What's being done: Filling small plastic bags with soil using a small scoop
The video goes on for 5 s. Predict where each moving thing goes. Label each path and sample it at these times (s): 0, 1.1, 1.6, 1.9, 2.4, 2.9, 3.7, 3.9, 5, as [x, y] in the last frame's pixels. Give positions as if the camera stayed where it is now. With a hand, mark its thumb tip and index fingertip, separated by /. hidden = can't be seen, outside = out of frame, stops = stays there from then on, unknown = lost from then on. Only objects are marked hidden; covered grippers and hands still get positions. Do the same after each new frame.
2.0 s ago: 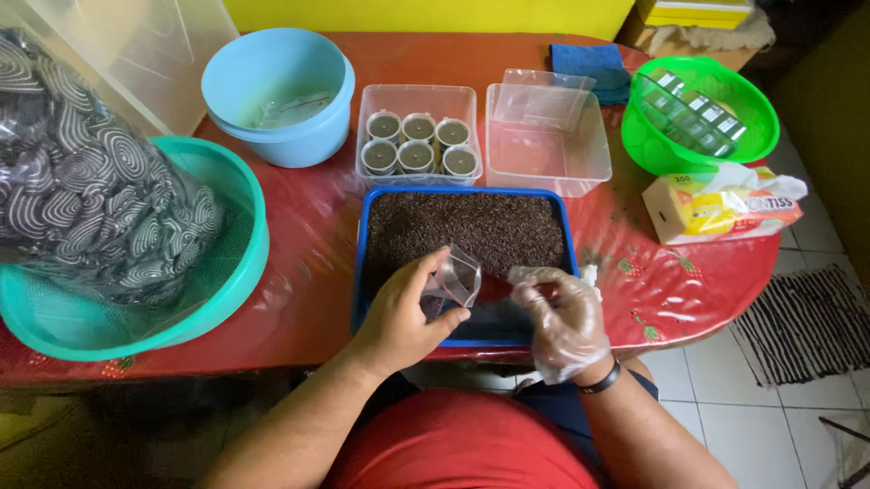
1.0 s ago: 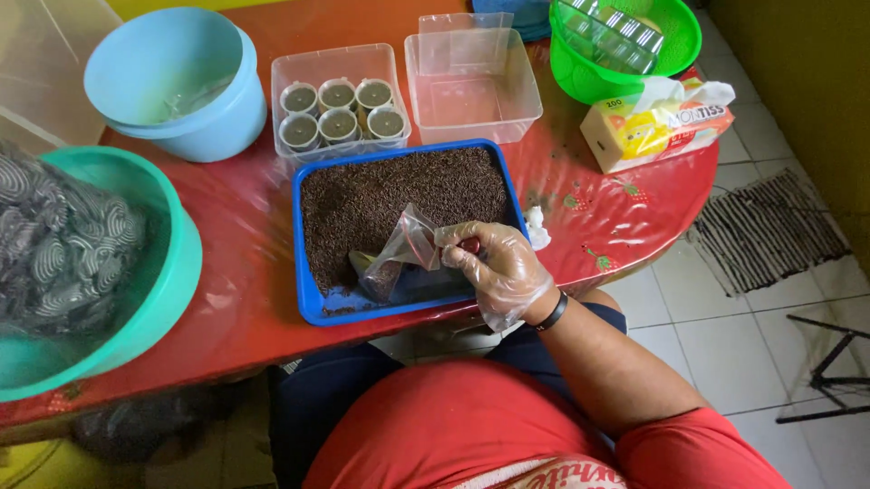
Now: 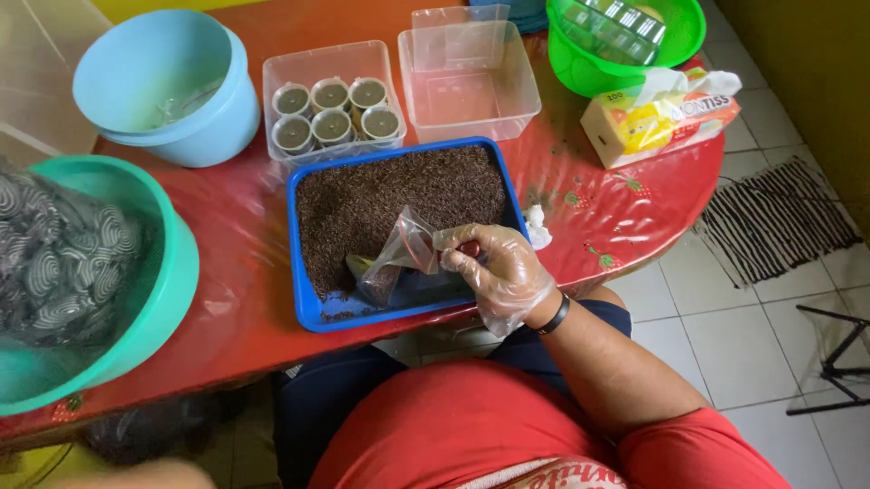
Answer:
small red plastic scoop: [459, 250] [444, 244] [470, 212] [426, 237] [460, 255] [470, 233] [485, 256] stops
right hand: [448, 254]/[446, 250] [452, 232]/[454, 230] [493, 209]/[495, 207] [451, 248]/[454, 249] [476, 239]/[481, 240] [484, 217]/[485, 216] [495, 237]/[500, 236] [502, 226]/[506, 227] [500, 236]/[504, 235]

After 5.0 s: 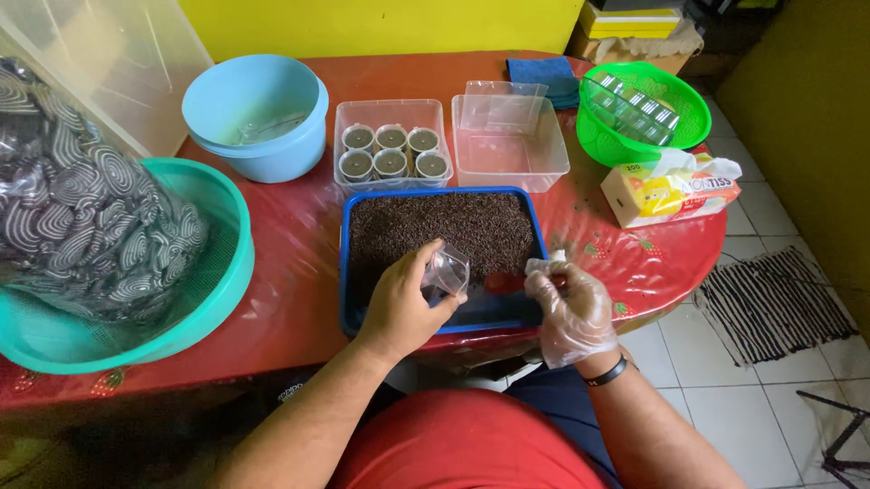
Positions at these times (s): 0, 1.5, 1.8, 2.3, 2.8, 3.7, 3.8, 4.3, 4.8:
small red plastic scoop: [518, 283] [512, 286] [508, 279] [516, 254] [532, 282] [532, 267] [518, 259] [525, 283] [524, 277]
right hand: [532, 271]/[535, 271] [527, 271]/[531, 275] [514, 267]/[518, 270] [543, 254]/[544, 252] [553, 270]/[556, 274] [556, 263]/[557, 262] [541, 267]/[544, 265] [543, 271]/[547, 274] [538, 269]/[540, 271]

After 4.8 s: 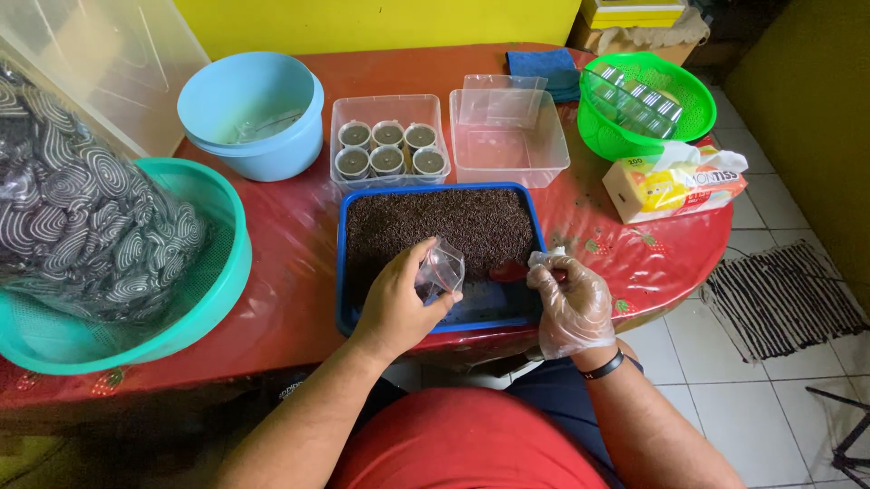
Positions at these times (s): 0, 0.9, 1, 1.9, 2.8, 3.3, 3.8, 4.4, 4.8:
small red plastic scoop: [522, 273] [517, 285] [515, 284] [497, 251] [483, 281] [510, 245] [502, 252] [479, 292] [470, 289]
right hand: [536, 265]/[538, 267] [535, 268]/[537, 270] [533, 264]/[534, 267] [520, 264]/[527, 258] [491, 266]/[490, 268] [538, 238]/[536, 242] [533, 244]/[527, 250] [472, 281]/[476, 282] [471, 278]/[471, 274]

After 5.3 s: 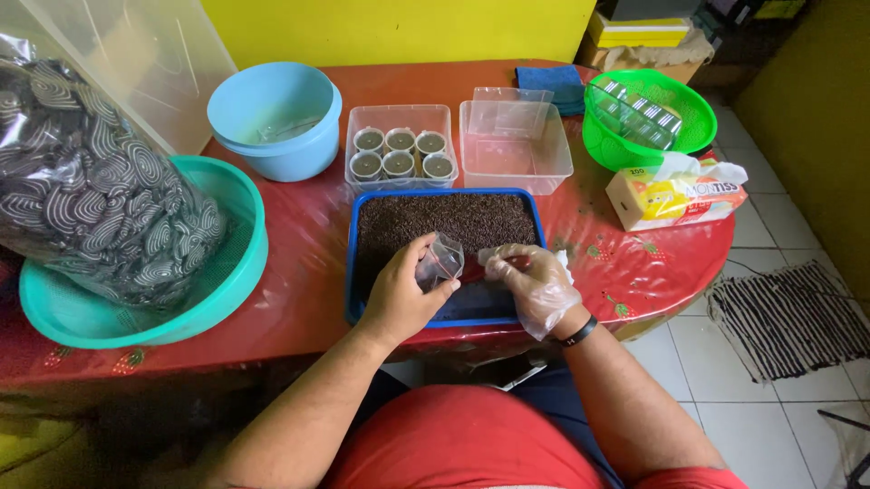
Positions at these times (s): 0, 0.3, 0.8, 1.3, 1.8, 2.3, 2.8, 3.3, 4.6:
small red plastic scoop: [481, 269] [497, 243] [499, 248] [468, 285] [486, 255] [488, 244] [482, 278] [486, 265] [485, 263]
right hand: [484, 258]/[484, 255] [510, 235]/[511, 233] [511, 242]/[509, 241] [469, 277]/[468, 272] [496, 246]/[496, 243] [502, 261]/[500, 254] [484, 259]/[483, 260] [495, 247]/[495, 250] [492, 245]/[493, 248]

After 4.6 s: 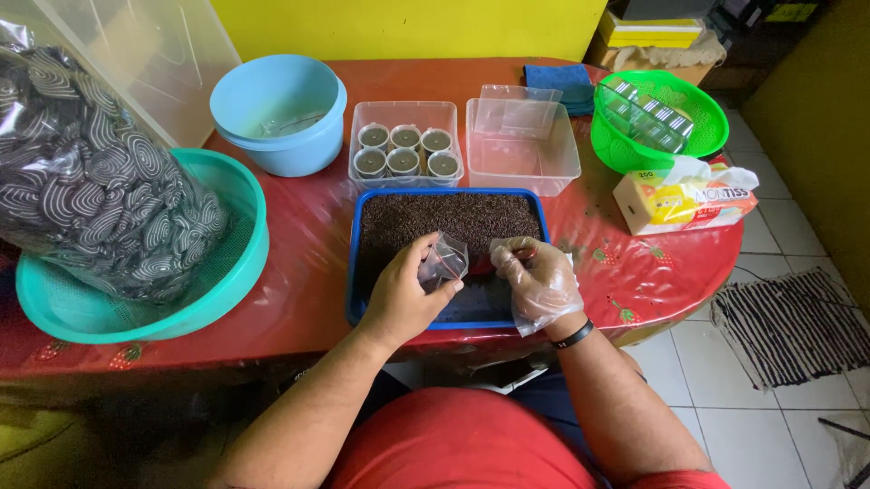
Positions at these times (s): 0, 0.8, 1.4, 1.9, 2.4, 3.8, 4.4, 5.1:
small red plastic scoop: [489, 265] [491, 264] [491, 262] [503, 243] [484, 271] [506, 272] [499, 236] [501, 268]
right hand: [496, 247]/[498, 250] [506, 247]/[505, 246] [498, 244]/[499, 246] [517, 253]/[516, 248] [491, 254]/[492, 253] [514, 271]/[514, 268] [522, 253]/[516, 257] [511, 270]/[508, 272]

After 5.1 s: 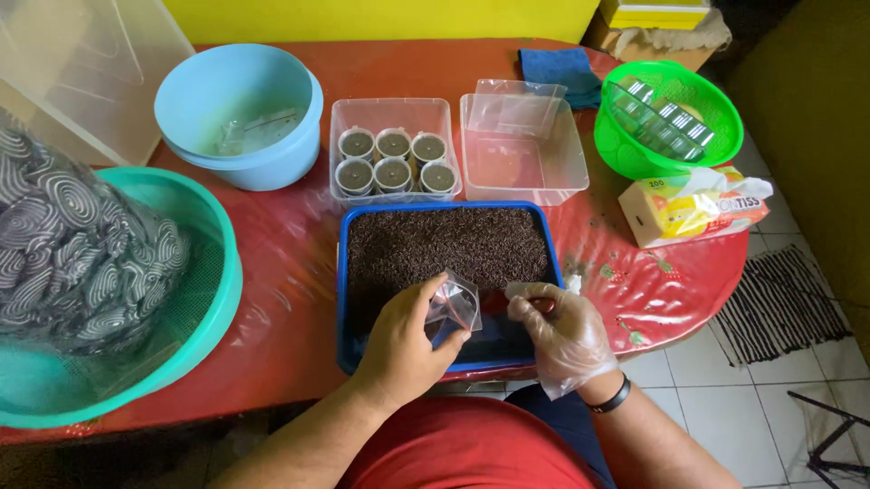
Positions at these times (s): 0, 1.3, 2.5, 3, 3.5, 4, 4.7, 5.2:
small red plastic scoop: [506, 302] [515, 301] [532, 287] [509, 319] [511, 299] [526, 306] [531, 289] [515, 317]
right hand: [518, 305]/[514, 306] [527, 290]/[526, 287] [542, 286]/[538, 283] [521, 309]/[518, 306] [526, 283]/[523, 284] [539, 295]/[535, 296] [545, 286]/[542, 282] [527, 302]/[526, 300]

